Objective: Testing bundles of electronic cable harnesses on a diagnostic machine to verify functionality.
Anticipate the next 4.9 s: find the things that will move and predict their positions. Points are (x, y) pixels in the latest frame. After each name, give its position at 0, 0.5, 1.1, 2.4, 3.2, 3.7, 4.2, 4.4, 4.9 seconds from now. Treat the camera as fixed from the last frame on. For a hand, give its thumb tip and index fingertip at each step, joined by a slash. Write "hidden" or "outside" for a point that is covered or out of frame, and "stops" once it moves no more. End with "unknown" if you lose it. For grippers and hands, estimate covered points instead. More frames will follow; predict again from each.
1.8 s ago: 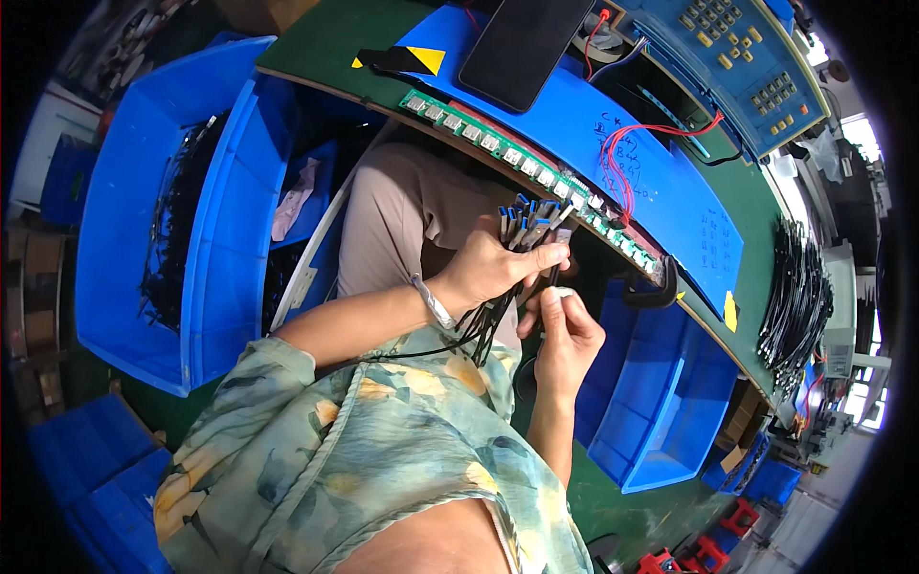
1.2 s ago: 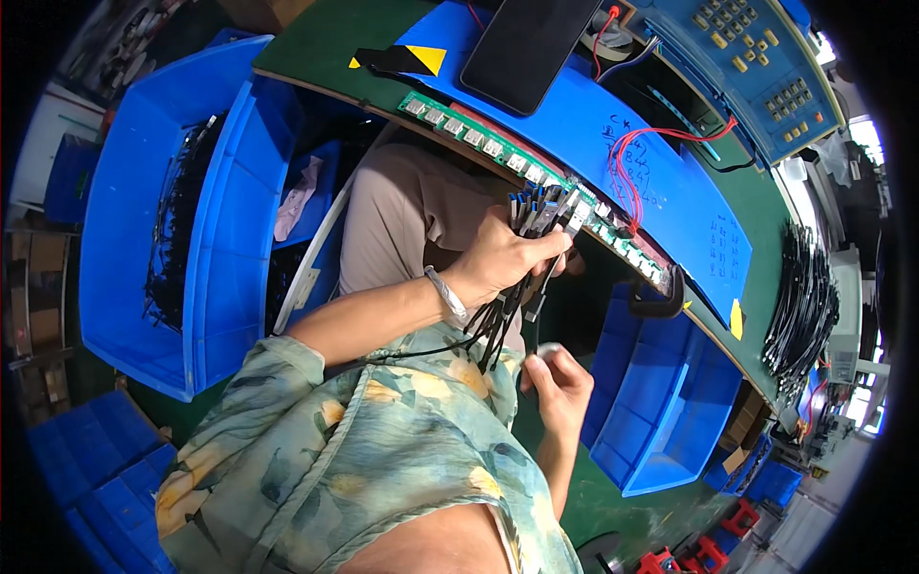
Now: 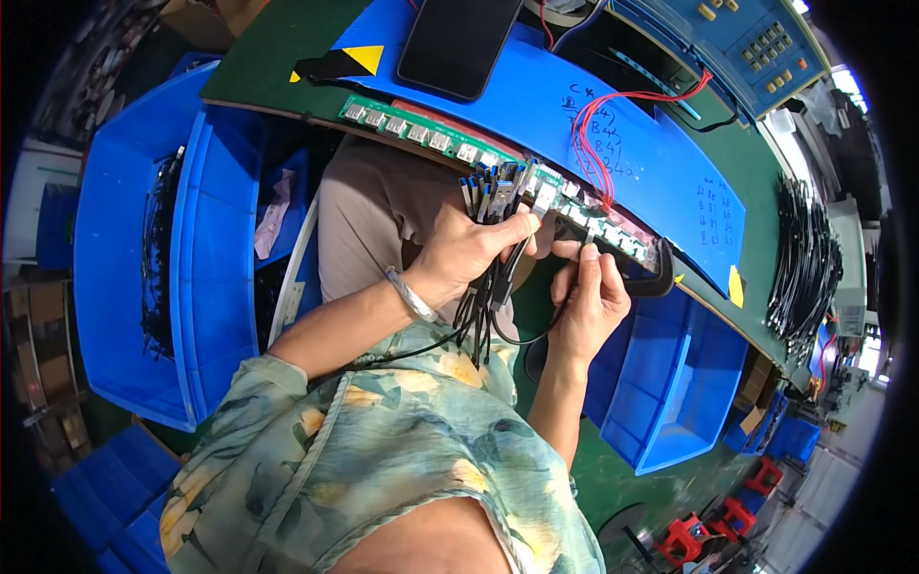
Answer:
black USB cable: (514, 342) (512, 343) (511, 344) (551, 304) hidden hidden hidden hidden hidden
left hand: (536, 219)/(533, 227) (539, 219)/(538, 224) (535, 222)/(535, 231) (514, 257)/(524, 254) (531, 223)/(525, 226) (538, 230)/(528, 242) (538, 229)/(527, 242) (542, 230)/(532, 242) (543, 218)/(538, 226)
right hand: (591, 249)/(574, 265) (592, 249)/(570, 261) (593, 245)/(579, 258) (596, 274)/(606, 266) (499, 302)/(505, 306) (583, 325)/(571, 332) (555, 337)/(545, 342) (597, 335)/(578, 337) (593, 335)/(581, 341)

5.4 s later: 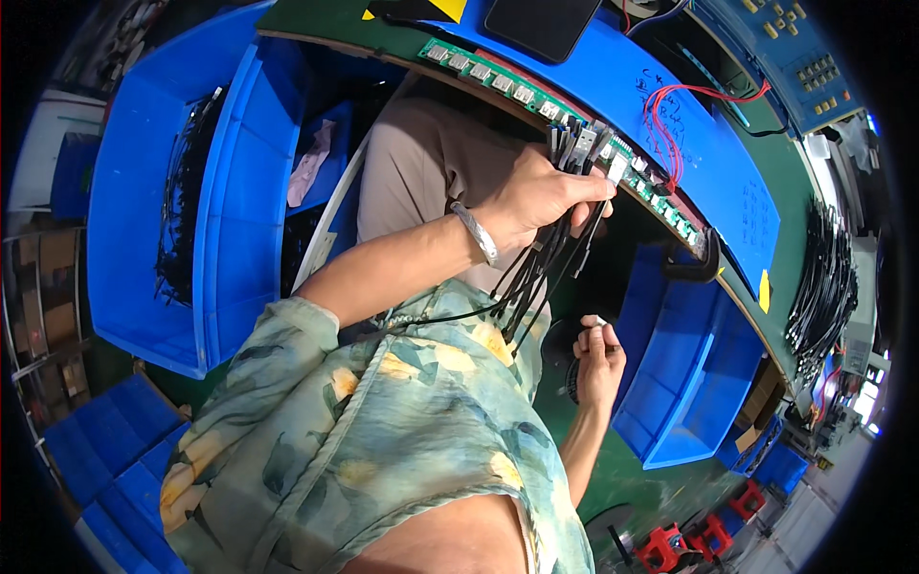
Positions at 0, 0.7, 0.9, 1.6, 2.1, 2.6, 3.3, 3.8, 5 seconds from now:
black USB cable: (586, 247) (585, 245) (580, 244) (562, 312) (558, 299) (562, 311) (574, 313) (572, 313) (585, 208)
left hand: (610, 189)/(604, 193) (609, 187)/(606, 190) (608, 186)/(605, 193) (602, 188)/(599, 192) (601, 189)/(599, 196) (603, 190)/(600, 194) (604, 190)/(599, 195) (604, 191)/(600, 197) (603, 235)/(601, 238)
right hand: (595, 328)/(582, 329) (581, 321)/(580, 334) (549, 306)/(560, 329) (648, 254)/(631, 267) (626, 227)/(610, 238) (644, 225)/(625, 237) (614, 294)/(593, 306) (631, 294)/(610, 293) (624, 303)/(615, 308)

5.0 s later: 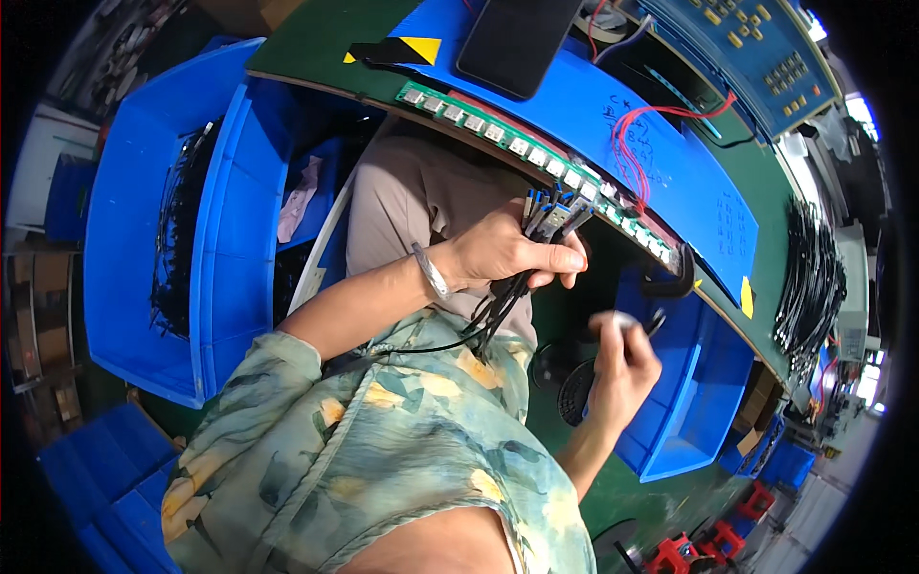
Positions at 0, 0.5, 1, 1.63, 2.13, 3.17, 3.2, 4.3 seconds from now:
black USB cable: (563, 237) (580, 308) hidden hidden hidden hidden hidden hidden
black USB cable: hidden hidden (570, 279) (556, 350) (543, 342) (551, 337) (550, 336) (536, 346)
left hand: (580, 261)/(579, 264) (574, 247)/(581, 243) (578, 226)/(579, 237) (573, 233)/(568, 245) (578, 222)/(578, 234) (581, 226)/(578, 234) (580, 226)/(578, 234) (568, 236)/(566, 244)
right hand: (606, 324)/(597, 329) (614, 259)/(624, 255) (570, 326)/(587, 300) (669, 310)/(651, 316) (615, 264)/(598, 275) (628, 242)/(613, 246) (627, 242)/(613, 246) (627, 287)/(612, 296)

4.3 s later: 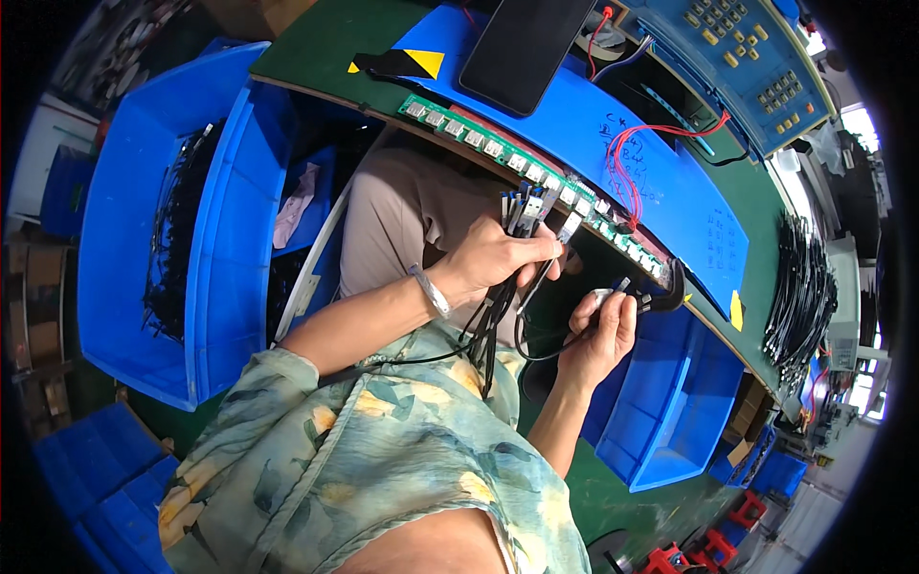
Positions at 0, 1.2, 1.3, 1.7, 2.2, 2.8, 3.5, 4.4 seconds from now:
bundle of black USB cables: (505, 280) (518, 271) (518, 266) (514, 287) (515, 277) (525, 273) (520, 275) (523, 265)
black USB cable: (527, 356) (533, 343) (535, 340) (539, 342) (541, 333) (542, 334) (540, 336) hidden
left hand: (559, 248)/(557, 256) (567, 239)/(567, 246) (567, 235)/(567, 242) (573, 243)/(569, 254) (571, 233)/(566, 248) (575, 230)/(572, 246) (572, 228)/(571, 243) (569, 222)/(569, 234)
right hand: (617, 298)/(602, 306) (609, 256)/(598, 263) (612, 251)/(602, 259) (616, 257)/(607, 276) (615, 251)/(600, 272) (612, 254)/(601, 261) (616, 252)/(590, 265) (603, 259)/(586, 274)

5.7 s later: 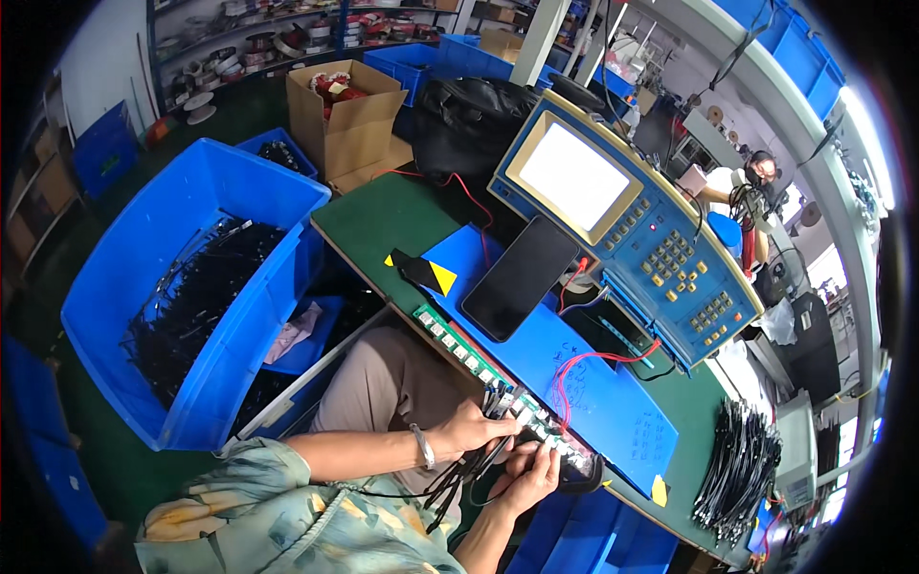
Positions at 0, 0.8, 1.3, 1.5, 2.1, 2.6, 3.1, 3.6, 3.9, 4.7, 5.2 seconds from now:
bundle of black USB cables: (471, 452) (398, 406) outside (581, 73) (641, 94) (397, 425) (429, 463) (433, 457) (426, 455) (455, 459) (436, 429)
black USB cable: (475, 501) (435, 500) (454, 508) (460, 515) (464, 517) (464, 503) (464, 486) hidden hidden hidden hidden
black USB cable: hidden hidden hidden hidden hidden hidden hidden (497, 454) (491, 449) (516, 453) (474, 471)
left hand: (521, 423)/(516, 432) (449, 423)/(444, 425) outside (573, 70)/(606, 65) (640, 111)/(636, 94) (466, 455)/(441, 451) (485, 475)/(482, 475) (486, 466)/(482, 470) (480, 456)/(481, 459) (502, 476)/(510, 468) (492, 412)/(490, 418)
right hand: (546, 447)/(533, 458) (548, 487)/(533, 495) (507, 476)/(499, 496) (506, 483)/(499, 502) (510, 485)/(503, 495) (495, 464)/(493, 464) (506, 450)/(504, 463) (502, 456)/(504, 455) (499, 454)/(501, 450) (516, 466)/(516, 478) (465, 501)/(473, 516)

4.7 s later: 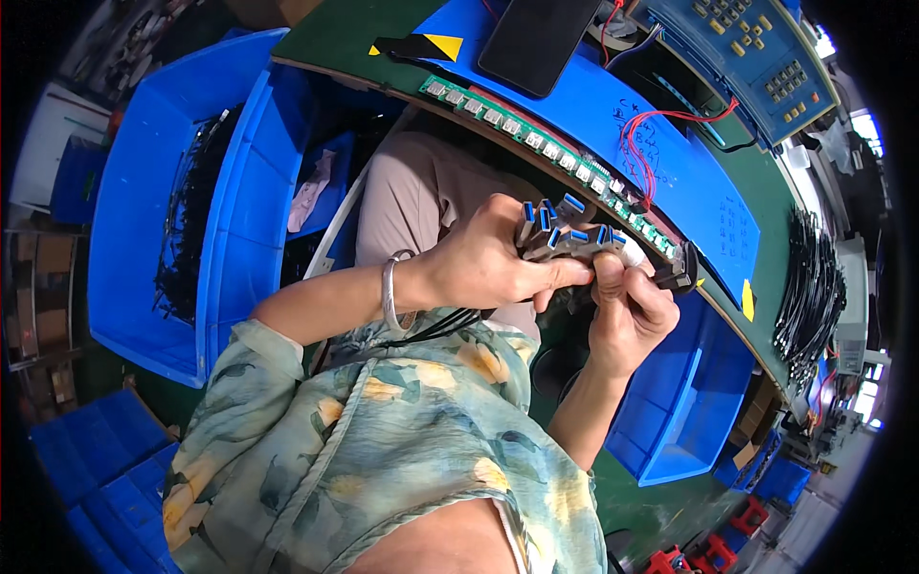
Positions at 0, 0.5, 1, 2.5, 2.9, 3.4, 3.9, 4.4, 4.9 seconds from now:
bundle of black USB cables: (517, 265) (480, 225) (518, 255) (535, 249) (524, 254) (530, 264) (492, 235) (524, 242) (512, 262)
black USB cable: (596, 244) (545, 279) (590, 316) (557, 320) (534, 333) (593, 250) (584, 292) hidden hidden
black USB cable: hidden hidden hidden hidden hidden hidden hidden (569, 243) (599, 312)
left hand: (585, 281)/(592, 268) (553, 184)/(553, 194) (578, 218)/(571, 227) (587, 212)/(587, 220) (583, 219)/(579, 227) (587, 262)/(590, 257) (553, 213)/(564, 217) (570, 206)/(575, 208) (569, 233)/(566, 244)
right hand: (600, 264)/(601, 282) (540, 322)/(552, 340) (649, 371)/(648, 369) (630, 234)/(618, 245) (609, 270)/(601, 287) (606, 264)/(608, 260) (612, 249)/(626, 247) (570, 307)/(560, 324) (701, 358)/(689, 340)

